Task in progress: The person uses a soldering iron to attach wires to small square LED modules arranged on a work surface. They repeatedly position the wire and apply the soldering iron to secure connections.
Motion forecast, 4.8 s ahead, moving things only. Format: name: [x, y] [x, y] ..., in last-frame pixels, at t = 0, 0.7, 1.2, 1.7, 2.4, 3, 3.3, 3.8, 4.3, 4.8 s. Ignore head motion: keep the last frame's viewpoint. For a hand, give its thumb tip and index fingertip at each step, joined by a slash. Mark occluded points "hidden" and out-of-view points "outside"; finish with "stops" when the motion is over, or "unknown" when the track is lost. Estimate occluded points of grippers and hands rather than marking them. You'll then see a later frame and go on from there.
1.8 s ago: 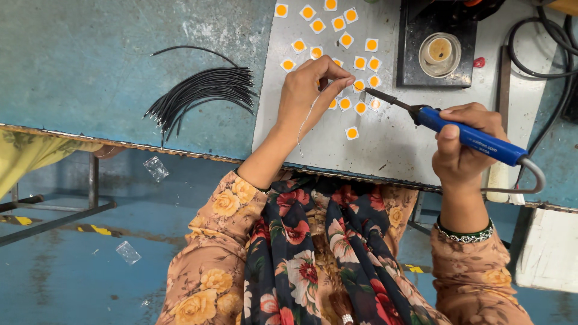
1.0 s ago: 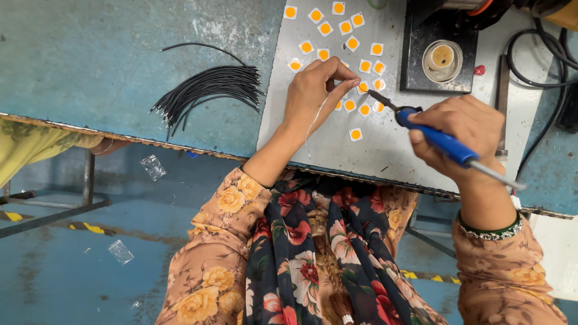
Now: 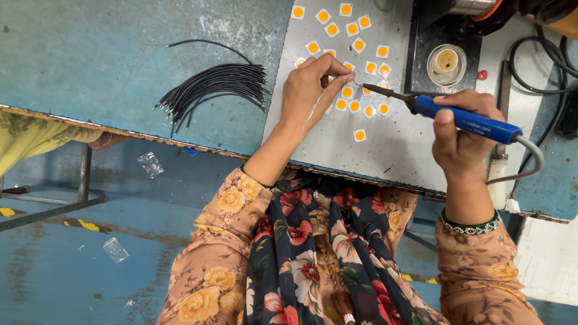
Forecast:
blue soldering iron: [452, 116] [479, 122] [467, 130] [447, 137] [481, 106] [468, 96] [467, 96] [472, 94] [459, 94] [482, 114]
thin silver solder wire: [319, 97] [317, 97] [331, 108] [329, 107] [334, 56] [328, 57] [327, 56] [327, 56] [330, 52] [333, 61]
left hand: [352, 77]/[342, 77] [351, 75]/[345, 73] [366, 88]/[361, 85] [363, 86]/[359, 83] [372, 40]/[364, 37] [365, 41]/[359, 39] [365, 41]/[359, 39] [365, 43]/[358, 39] [368, 37]/[362, 33] [371, 56]/[365, 52]
right hand: [438, 109]/[444, 105] [477, 120]/[481, 109] [464, 128]/[466, 120] [435, 134]/[445, 126] [481, 100]/[481, 92] [465, 89]/[466, 86] [464, 89]/[464, 85] [470, 87]/[470, 83] [438, 89]/[450, 82] [476, 109]/[481, 103]

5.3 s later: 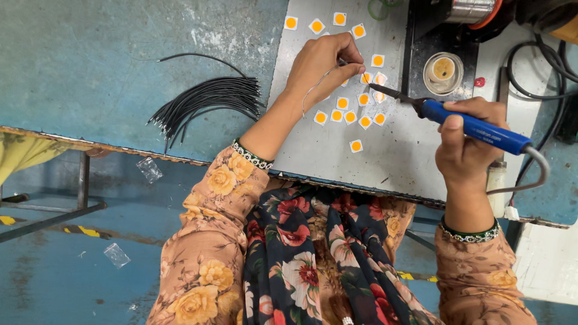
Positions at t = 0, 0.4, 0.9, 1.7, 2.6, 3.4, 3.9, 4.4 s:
blue soldering iron: [459, 121] [438, 126] [484, 122] [467, 113] [472, 127] [478, 121] [466, 96] [444, 97]
thin silver solder wire: [325, 76] [326, 75] [338, 75] [338, 75] [342, 82] [332, 65] [342, 69] [344, 69]
left hand: [361, 67]/[356, 63] [360, 68]/[355, 63] [373, 64]/[364, 63] [369, 64]/[362, 64] [376, 74]/[369, 74] [372, 55]/[363, 51] [371, 61]/[365, 57] [373, 57]/[367, 54]
right hand: [451, 119]/[454, 111] [420, 119]/[434, 114] [479, 117]/[483, 111] [458, 108]/[463, 101] [464, 122]/[466, 116] [458, 113]/[472, 108] [451, 93]/[463, 85] [422, 96]/[439, 91]

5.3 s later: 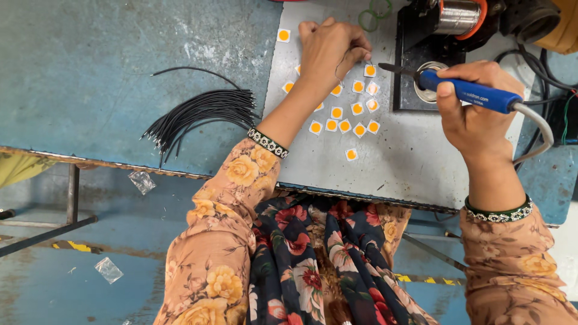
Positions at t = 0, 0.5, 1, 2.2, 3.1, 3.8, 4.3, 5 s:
blue soldering iron: [456, 88] [455, 89] [437, 95] [459, 91] [447, 62] [452, 91] [441, 88] [462, 61]
thin silver solder wire: [344, 58] [346, 59] [348, 57] [352, 60] [355, 37] [353, 52] [353, 50] [337, 24]
left hand: [368, 53]/[365, 53] [371, 52]/[367, 54] [372, 53]/[367, 54] [363, 51]/[367, 48] [357, 41]/[356, 33] [352, 50]/[353, 44] [354, 52]/[355, 46] [345, 28]/[342, 25]
right hand: [444, 86]/[451, 83] [438, 85]/[448, 81] [420, 91]/[435, 89] [442, 88]/[453, 81] [435, 67]/[446, 62] [434, 87]/[444, 80] [423, 86]/[435, 78] [449, 60]/[456, 55]

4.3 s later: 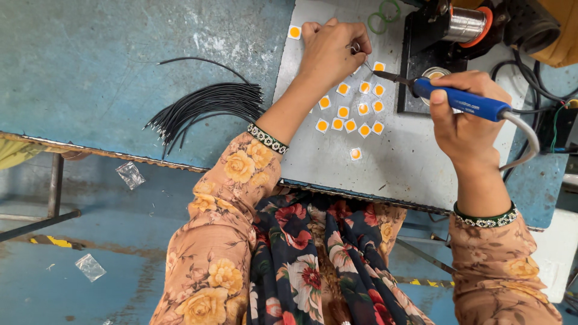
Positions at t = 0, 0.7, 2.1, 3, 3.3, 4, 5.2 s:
blue soldering iron: [448, 96] [467, 72] [469, 87] [457, 58] [454, 56] [460, 55] [442, 67]
thin silver solder wire: [361, 56] [348, 30] [367, 56] [352, 31] [353, 32] [349, 28] [354, 37]
left hand: [362, 58]/[363, 53] [355, 35]/[352, 32] [366, 50]/[365, 50] [358, 23]/[355, 21] [357, 23]/[354, 22] [354, 19]/[350, 20] [355, 31]/[351, 28]
right hand: [432, 92]/[442, 86] [456, 71]/[461, 67] [458, 79]/[465, 77] [450, 51]/[452, 50] [446, 47]/[448, 47] [451, 50]/[455, 45] [428, 62]/[436, 56]

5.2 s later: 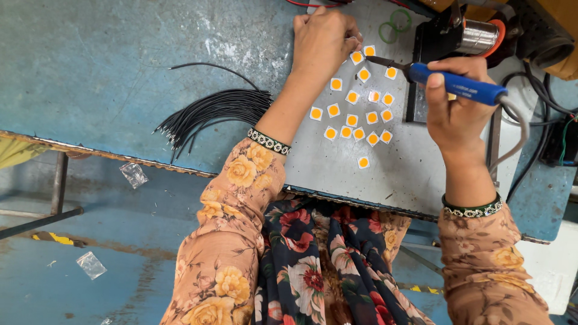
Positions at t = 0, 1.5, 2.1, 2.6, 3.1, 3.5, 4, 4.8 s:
blue soldering iron: [444, 81] [447, 76] [451, 84] [439, 86] [455, 95] [439, 95] [426, 97] [438, 78]
thin silver solder wire: [359, 47] [357, 33] [362, 49] [362, 48] [352, 49] [353, 55] [353, 55] [341, 38]
left hand: [359, 42]/[356, 39] [354, 29]/[351, 29] [358, 40]/[356, 39] [358, 41]/[356, 42] [344, 47]/[345, 45] [349, 47]/[349, 42] [349, 49]/[349, 45] [332, 36]/[336, 27]
right hand: [431, 75]/[439, 70] [432, 73]/[437, 64] [438, 76]/[443, 74] [422, 80]/[435, 75] [442, 90]/[448, 84] [427, 90]/[434, 83] [410, 93]/[422, 85] [428, 74]/[435, 68]

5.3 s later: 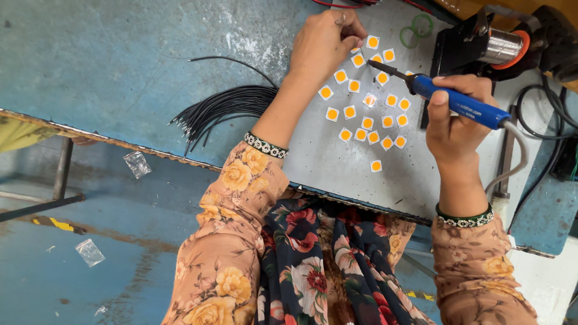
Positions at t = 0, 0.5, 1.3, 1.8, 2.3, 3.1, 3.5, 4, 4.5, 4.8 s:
blue soldering iron: [447, 97] [439, 99] [439, 100] [435, 96] [436, 96] [419, 94] [440, 86] [440, 75] [436, 76] [425, 68]
thin silver solder wire: [361, 51] [360, 52] [361, 49] [352, 38] [350, 48] [350, 51] [352, 30] [357, 36] [356, 37] [356, 32]
left hand: [358, 40]/[358, 33] [360, 41]/[359, 35] [360, 39]/[359, 31] [350, 29]/[350, 21] [347, 39]/[346, 33] [343, 40]/[344, 36] [346, 21]/[344, 15] [355, 26]/[350, 18] [355, 27]/[351, 15] [353, 22]/[350, 15]
right hand: [433, 91]/[440, 86] [424, 96]/[434, 88] [422, 95]/[436, 87] [417, 92]/[430, 84] [419, 91]/[431, 82] [399, 88]/[413, 79] [423, 81]/[436, 72] [428, 69]/[436, 62] [422, 71]/[431, 64] [407, 65]/[422, 62]

